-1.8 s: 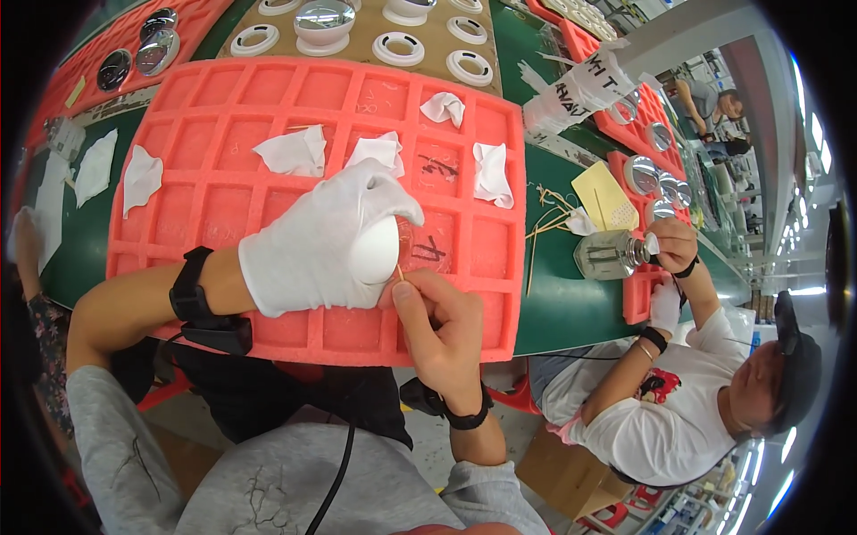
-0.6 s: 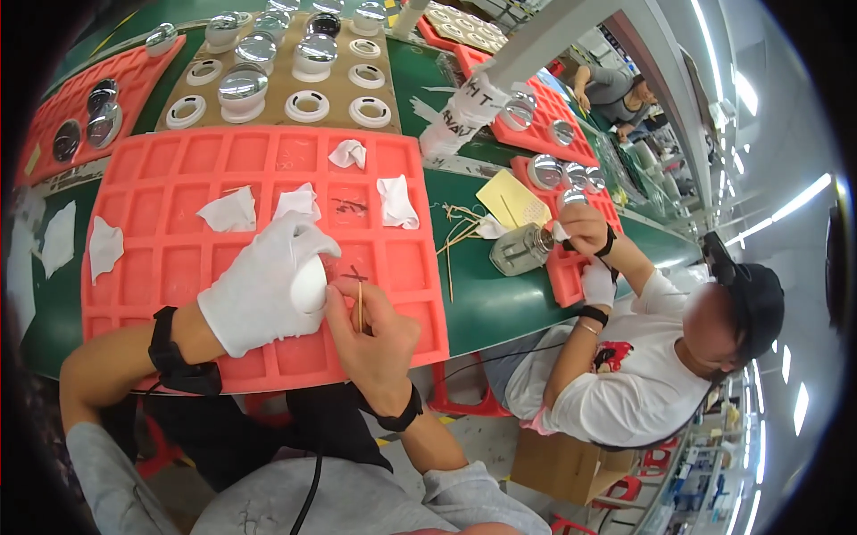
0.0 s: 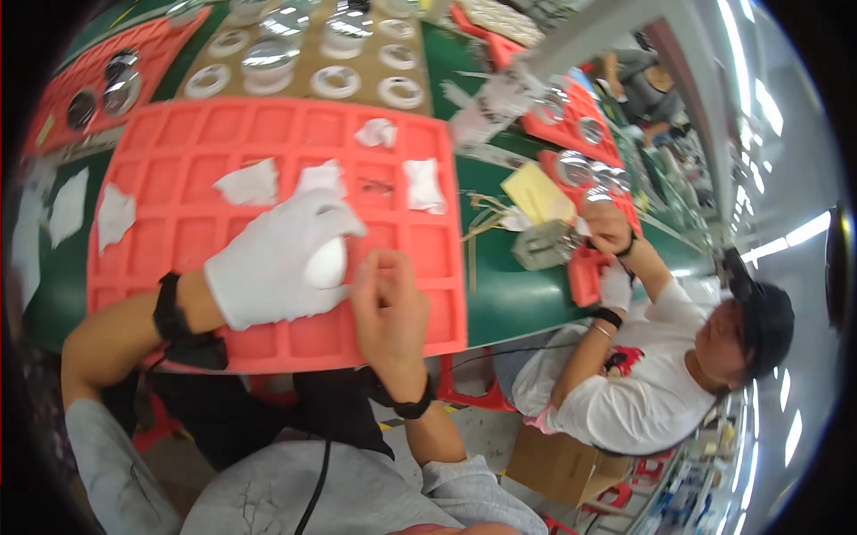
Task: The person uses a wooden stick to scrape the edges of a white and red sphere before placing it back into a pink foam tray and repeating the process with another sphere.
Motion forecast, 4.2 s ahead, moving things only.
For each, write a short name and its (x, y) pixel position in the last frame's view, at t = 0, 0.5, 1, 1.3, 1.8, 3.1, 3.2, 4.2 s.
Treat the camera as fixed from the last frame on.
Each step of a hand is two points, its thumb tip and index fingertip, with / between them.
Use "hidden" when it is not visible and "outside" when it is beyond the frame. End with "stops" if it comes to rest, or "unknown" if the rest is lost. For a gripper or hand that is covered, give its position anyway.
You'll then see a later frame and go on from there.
white and red sphere: (319, 258) (321, 265) (321, 259) (316, 257) (311, 242) stops
thin wooden stick: (376, 284) (386, 293) (377, 261) (398, 252) (385, 288) hidden hidden (369, 462)
left hand: (339, 279)/(349, 230) (343, 281)/(350, 241) (348, 279)/(353, 242) (344, 283)/(353, 238) (352, 261)/(351, 233) (324, 432)/(325, 428) (323, 429)/(324, 426) (321, 448)/(308, 436)
right hand: (354, 268)/(362, 262) (355, 276)/(362, 263) (361, 261)/(362, 261) (386, 251)/(377, 259) (388, 261)/(373, 280) (334, 418)/(334, 435) (331, 418)/(332, 436) (336, 427)/(367, 454)

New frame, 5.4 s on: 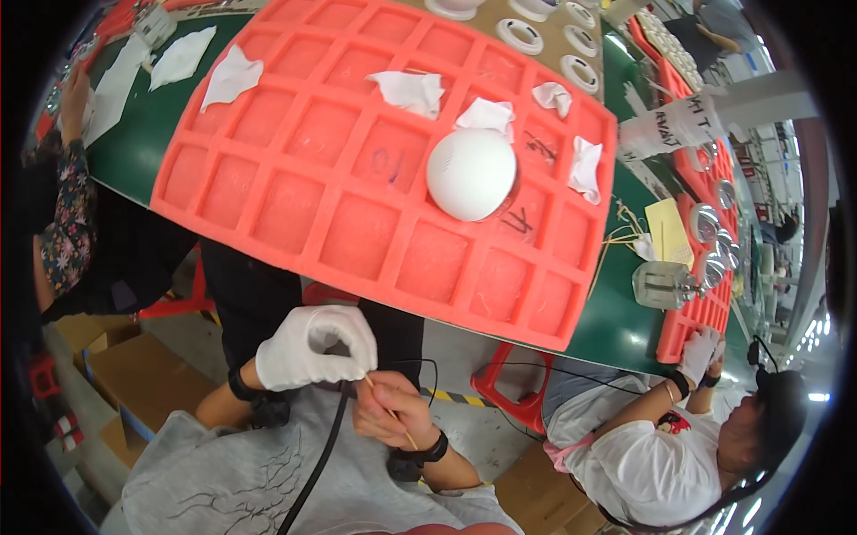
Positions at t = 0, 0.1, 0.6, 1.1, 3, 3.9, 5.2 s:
white and red sphere: (471, 174) (471, 174) (471, 174) (471, 174) (471, 174) (471, 174) (454, 202)
thin wooden stick: (390, 411) (383, 412) (374, 376) (372, 379) (376, 370) (389, 374) (483, 241)
left hand: (366, 378)/(354, 366) (358, 380)/(348, 366) (356, 366)/(360, 362) (353, 374)/(353, 362) (371, 347)/(370, 367) (355, 364)/(337, 383) (461, 239)/(511, 205)
right hand: (378, 378)/(377, 414) (369, 387)/(366, 411) (373, 378)/(377, 374) (374, 380)/(379, 375) (377, 378)/(379, 382) (395, 377)/(390, 379) (483, 256)/(485, 274)

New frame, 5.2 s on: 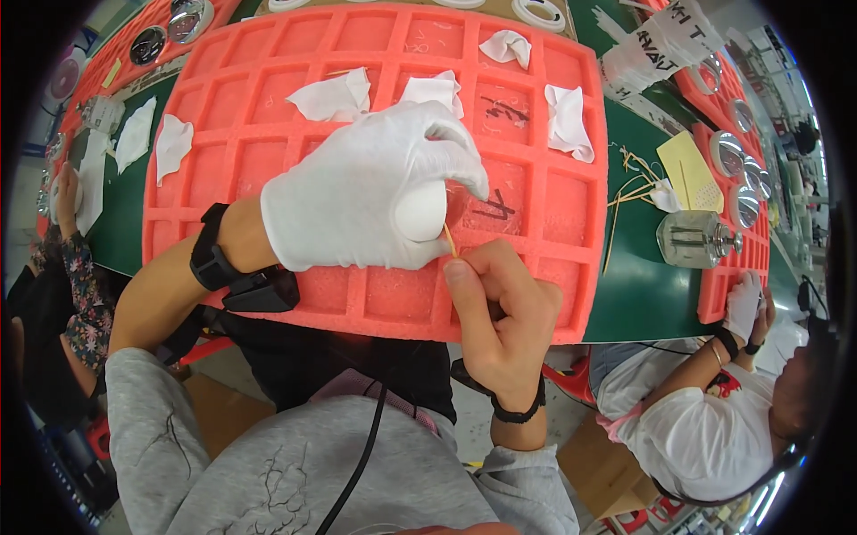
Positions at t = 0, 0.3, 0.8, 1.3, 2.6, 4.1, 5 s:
white and red sphere: (415, 205) (421, 211) (424, 215) (424, 210) (427, 205) (450, 187) (451, 183)
thin wooden stick: (451, 245) (455, 242) (456, 227) (457, 236) (466, 216) (564, 216) (569, 197)
left hand: (431, 245)/(473, 196) (434, 247)/(476, 199) (427, 247)/(469, 200) (432, 243)/(470, 189) (438, 239)/(472, 189) (458, 223)/(482, 165) (462, 221)/(481, 165)
right hand: (453, 262)/(461, 280) (458, 258)/(464, 277) (455, 245)/(458, 263) (458, 259)/(457, 273) (464, 246)/(462, 266) (496, 200)/(506, 207) (498, 189)/(515, 198)

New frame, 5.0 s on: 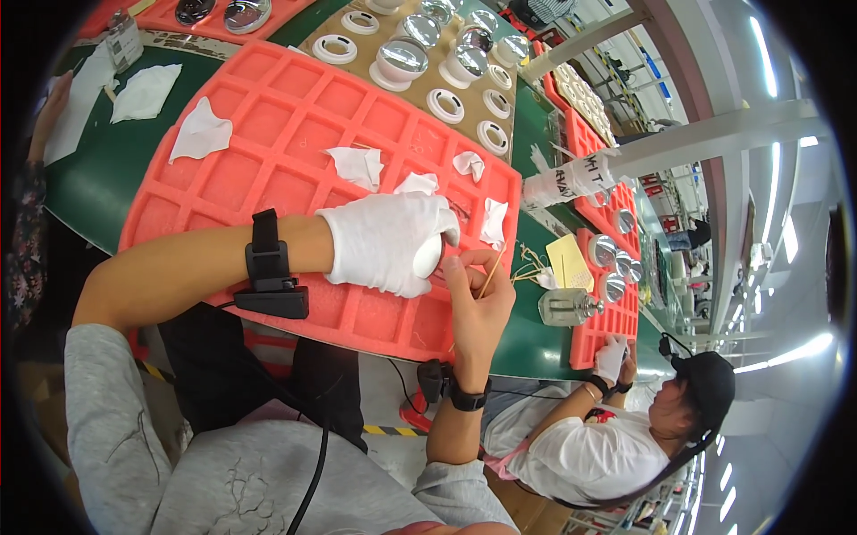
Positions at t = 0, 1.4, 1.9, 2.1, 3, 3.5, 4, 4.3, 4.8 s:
white and red sphere: (420, 251) (442, 239) (444, 242) (439, 242) (444, 242) (440, 241) (438, 239) (438, 239) (411, 240)
thin wooden stick: (491, 272) (485, 250) (486, 256) (483, 257) (493, 253) (492, 250) (493, 248) (491, 248) (491, 266)
right hand: (448, 261)/(456, 268) (451, 253)/(468, 252) (449, 260)/(459, 251) (449, 255)/(459, 248) (456, 249)/(463, 253) (453, 247)/(456, 248) (455, 247)/(461, 241) (454, 248)/(463, 242) (440, 243)/(449, 251)

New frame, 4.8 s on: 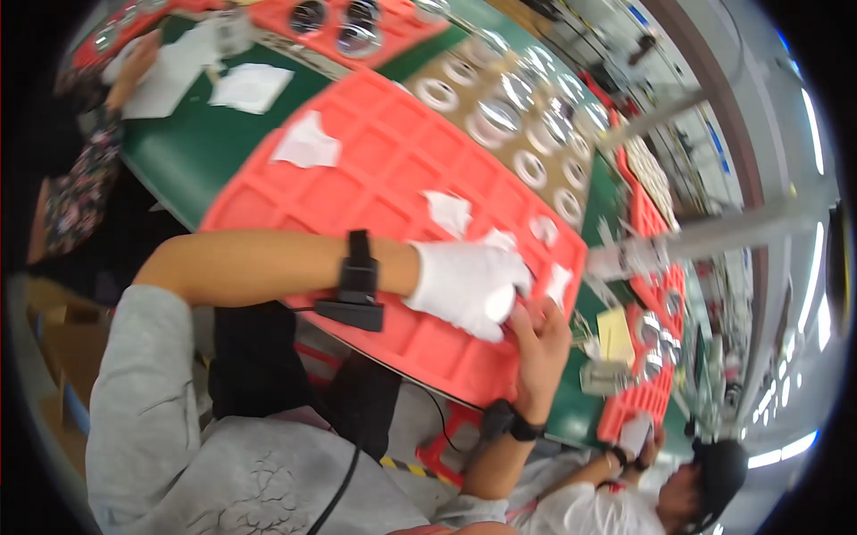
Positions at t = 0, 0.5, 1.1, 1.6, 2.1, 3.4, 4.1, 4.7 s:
thin wooden stick: (558, 337) (555, 355) (523, 319) (543, 317) (564, 321) (548, 318) (553, 322) (504, 344)
left hand: (497, 334)/(515, 293) (496, 342)/(516, 302) (497, 335)/(523, 299) (497, 339)/(519, 304) (497, 342)/(519, 298) (496, 338)/(519, 299) (488, 347)/(507, 311) (469, 333)/(515, 304)
right hand: (518, 307)/(524, 315) (515, 333)/(521, 326) (512, 325)/(523, 312) (516, 322)/(522, 316) (527, 319)/(528, 315) (517, 320)/(523, 315) (547, 324)/(530, 329) (501, 359)/(510, 342)

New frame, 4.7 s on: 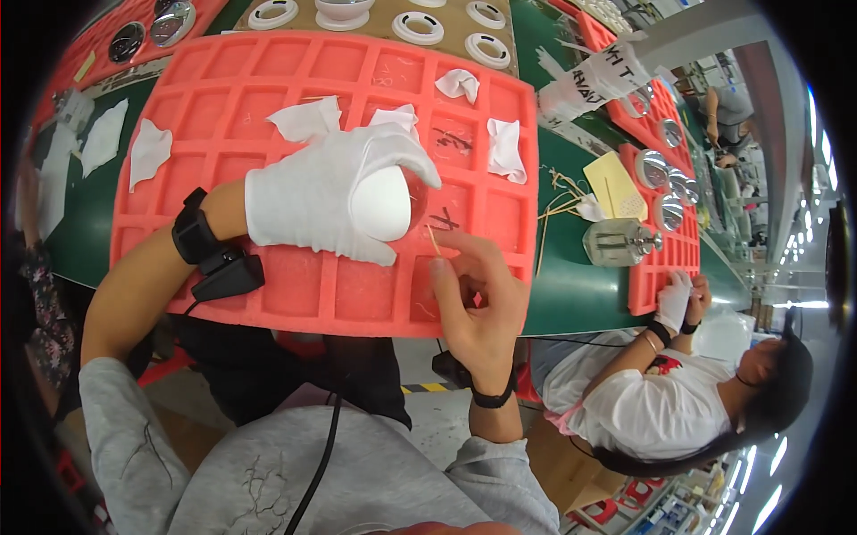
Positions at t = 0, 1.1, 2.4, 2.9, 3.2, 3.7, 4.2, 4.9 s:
thin wooden stick: (434, 242) (411, 230) (415, 231) (407, 226) (407, 227) (407, 237) (407, 223) (409, 241)
left hand: (381, 248)/(420, 187) (384, 236)/(418, 183) (387, 232)/(421, 178) (387, 234)/(419, 179) (384, 232)/(415, 181) (386, 230)/(418, 181) (372, 231)/(407, 183) (377, 232)/(414, 184)
right hand: (440, 262)/(439, 237) (420, 266)/(414, 233) (426, 266)/(420, 226) (416, 257)/(411, 225) (416, 257)/(412, 227) (418, 263)/(411, 237) (418, 263)/(412, 234) (418, 268)/(416, 230)

